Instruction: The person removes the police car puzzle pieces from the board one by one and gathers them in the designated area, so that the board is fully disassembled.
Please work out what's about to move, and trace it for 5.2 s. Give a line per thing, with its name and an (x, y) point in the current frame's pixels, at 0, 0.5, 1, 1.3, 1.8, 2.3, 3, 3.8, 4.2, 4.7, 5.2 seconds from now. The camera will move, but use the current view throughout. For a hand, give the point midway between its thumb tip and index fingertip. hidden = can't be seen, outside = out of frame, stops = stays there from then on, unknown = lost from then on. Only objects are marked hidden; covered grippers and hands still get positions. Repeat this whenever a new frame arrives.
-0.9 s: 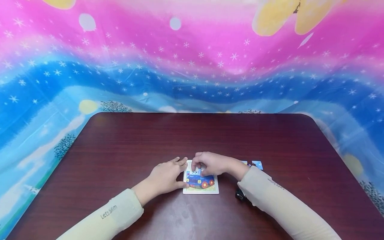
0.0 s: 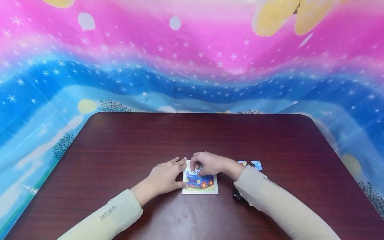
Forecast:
blue puzzle piece with car hood: (191, 176) (191, 175) (190, 175) (190, 175) (192, 174) (200, 172) (215, 173) (230, 176) (231, 177) stops
right hand: (198, 174) (197, 173) (196, 174) (196, 174) (198, 172) (205, 170) (220, 170) (235, 173) (236, 175) (237, 173) (228, 169)

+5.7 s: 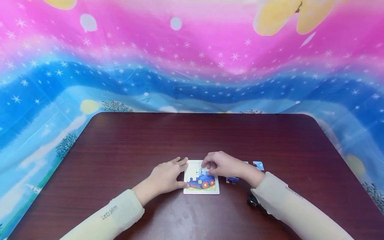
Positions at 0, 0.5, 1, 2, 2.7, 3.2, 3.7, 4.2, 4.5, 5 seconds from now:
blue puzzle piece with eye and headlight: (202, 177) (201, 176) (201, 176) (201, 175) (209, 171) (221, 169) (232, 170) (242, 173) (247, 176) (248, 178)
right hand: (207, 172) (203, 177) (203, 177) (202, 171) (211, 166) (222, 165) (235, 166) (244, 169) (248, 172) (249, 175)

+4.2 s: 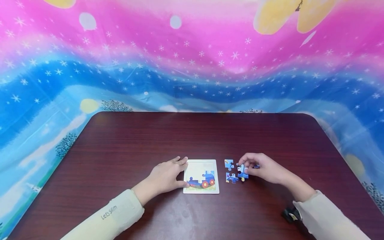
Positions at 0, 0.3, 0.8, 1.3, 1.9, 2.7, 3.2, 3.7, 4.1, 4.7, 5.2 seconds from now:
blue puzzle piece with eye and headlight: (242, 173) (247, 175) (248, 178) (248, 181) stops
right hand: (244, 169) (248, 172) (249, 174) (251, 171) (228, 170) (208, 181) (208, 181) (208, 182) (209, 181) (209, 181) (206, 178)

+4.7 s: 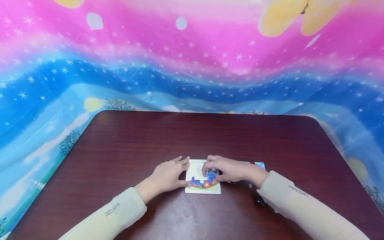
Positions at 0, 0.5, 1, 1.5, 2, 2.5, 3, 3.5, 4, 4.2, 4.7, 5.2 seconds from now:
blue puzzle piece with car rear: (212, 175) (211, 175) (210, 175) (212, 171) (224, 167) (240, 166) (256, 170) (263, 176) (266, 181) stops
right hand: (210, 181) (208, 178) (210, 175) (213, 170) (223, 165) (241, 164) (256, 168) (263, 173) (266, 179) (266, 179) (268, 175) (256, 170)

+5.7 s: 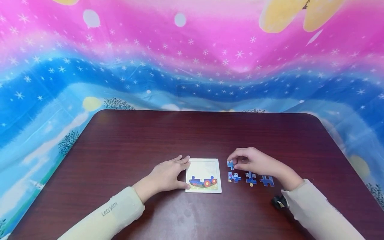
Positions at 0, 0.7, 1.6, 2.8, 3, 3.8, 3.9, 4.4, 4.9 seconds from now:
yellow and blue corner puzzle piece: (194, 184) (194, 184) (194, 183) (194, 183) (194, 183) (194, 184) (194, 183) (197, 182) (205, 182)
right hand: (234, 165) (205, 175) (199, 181) (199, 180) (200, 180) (197, 181) (197, 180) (200, 177) (208, 176)

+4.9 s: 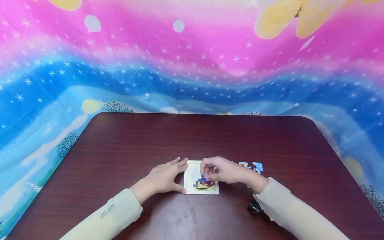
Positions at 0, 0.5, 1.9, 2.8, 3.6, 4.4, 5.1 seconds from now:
yellow and blue corner puzzle piece: (203, 183) (214, 183) (234, 193) stops
right hand: (206, 178) (217, 178) (237, 188) (231, 179) (207, 182) (209, 185) (209, 185)

